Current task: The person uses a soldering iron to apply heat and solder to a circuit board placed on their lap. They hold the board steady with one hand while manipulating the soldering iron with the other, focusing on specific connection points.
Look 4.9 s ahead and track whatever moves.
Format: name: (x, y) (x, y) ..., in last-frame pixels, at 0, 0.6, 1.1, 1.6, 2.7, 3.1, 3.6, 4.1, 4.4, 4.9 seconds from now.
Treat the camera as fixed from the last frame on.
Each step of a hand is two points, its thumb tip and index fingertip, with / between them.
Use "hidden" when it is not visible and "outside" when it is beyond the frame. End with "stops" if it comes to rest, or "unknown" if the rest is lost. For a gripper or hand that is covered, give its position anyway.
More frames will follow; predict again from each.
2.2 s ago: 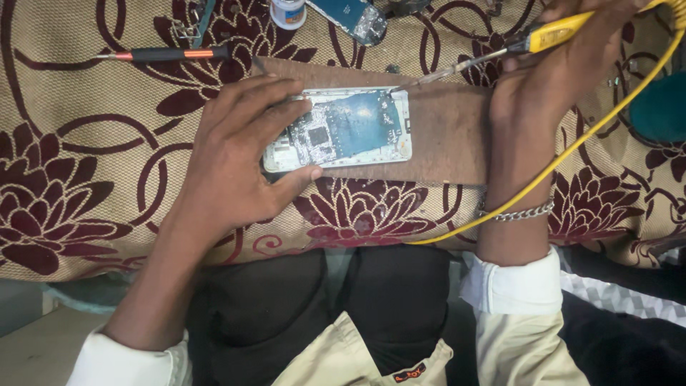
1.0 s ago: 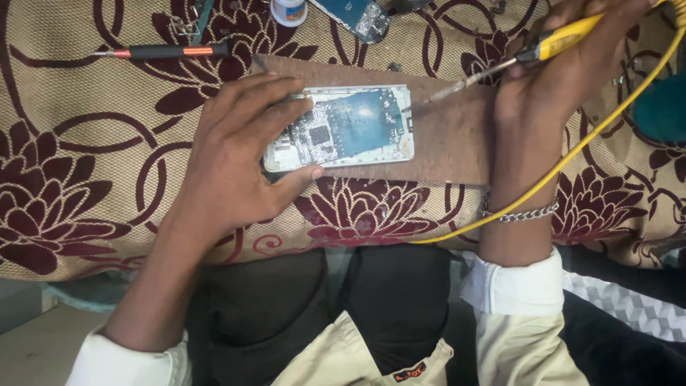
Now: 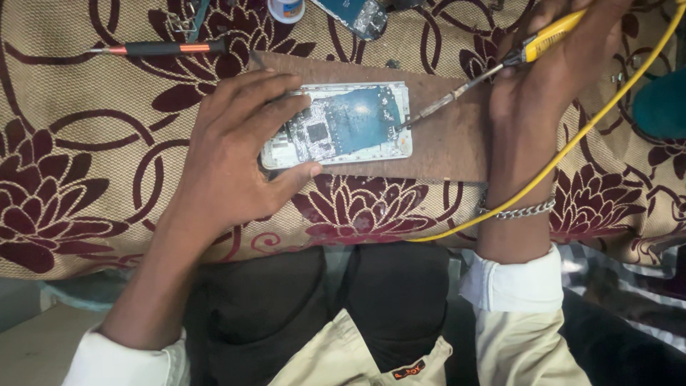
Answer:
yellow soldering iron: (532, 50) (530, 49) (528, 49) (536, 46) (529, 47) (539, 43) (534, 32) stops
right hand: outside/(567, 18) (621, 2)/(559, 22) (618, 5)/(552, 20) outside/(566, 18) (617, 3)/(551, 23) outside/(556, 18) (612, 4)/(559, 11) (618, 10)/(563, 8) (627, 6)/(568, 8) (624, 8)/(569, 8)

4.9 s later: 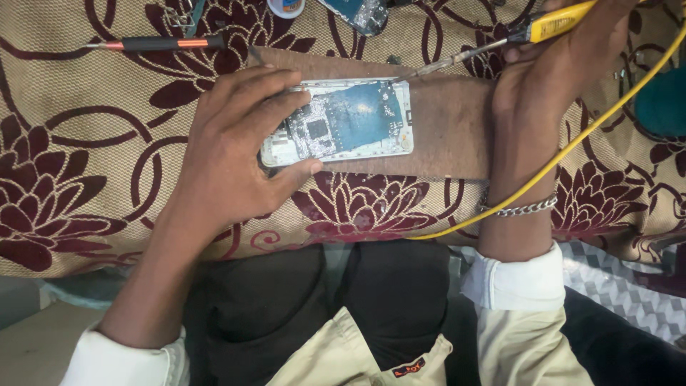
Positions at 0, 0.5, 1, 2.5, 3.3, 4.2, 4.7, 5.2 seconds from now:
right hand: (632, 3)/(575, 3) (630, 12)/(573, 10) (631, 9)/(578, 1) (626, 18)/(578, 7) (632, 17)/(577, 8) (623, 15)/(575, 8) (622, 4)/(581, 4) (620, 10)/outside

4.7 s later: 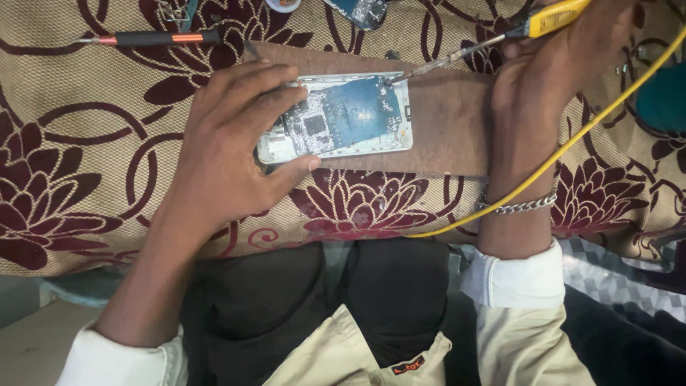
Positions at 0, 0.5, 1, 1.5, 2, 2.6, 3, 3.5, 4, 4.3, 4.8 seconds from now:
right hand: outside (622, 4)/outside (622, 3)/outside (623, 8)/(578, 5) (620, 5)/(573, 3) (616, 3)/(566, 7) (618, 4)/outside (618, 3)/outside (624, 0)/(578, 1) outside outside

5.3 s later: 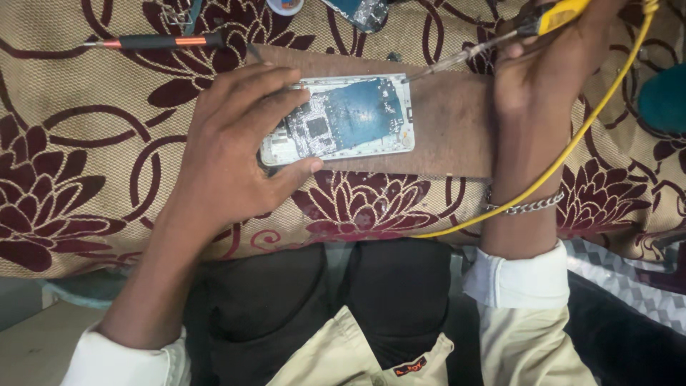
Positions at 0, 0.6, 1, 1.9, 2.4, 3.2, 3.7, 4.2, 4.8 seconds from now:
right hand: outside/(565, 4) outside/(573, 2) (620, 3)/(569, 2) (621, 8)/(579, 1) (618, 7)/(574, 5) stops

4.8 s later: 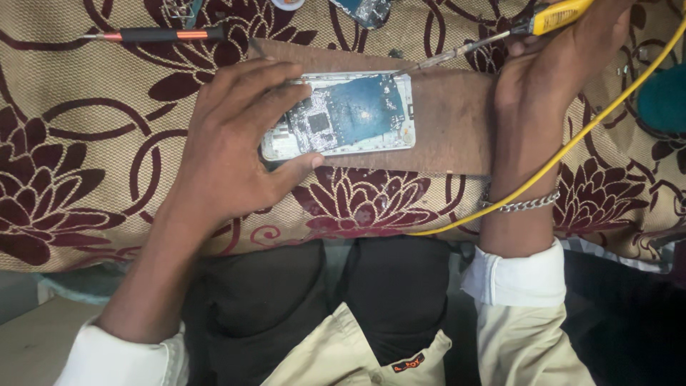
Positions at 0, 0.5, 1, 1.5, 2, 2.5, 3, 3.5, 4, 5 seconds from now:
right hand: outside (627, 5)/(576, 0) (625, 2)/outside outside (627, 3)/outside (642, 2)/(578, 10) (635, 6)/(583, 3) (632, 4)/(579, 3) (629, 4)/outside outside/(573, 2)

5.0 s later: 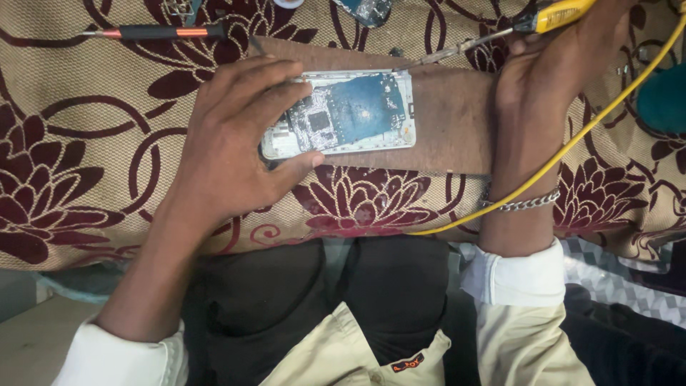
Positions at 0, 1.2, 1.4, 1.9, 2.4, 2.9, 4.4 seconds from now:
right hand: (624, 1)/(573, 4) (631, 4)/(583, 1) (631, 8)/(583, 4) outside (632, 9)/(580, 2) (629, 1)/(587, 0) outside

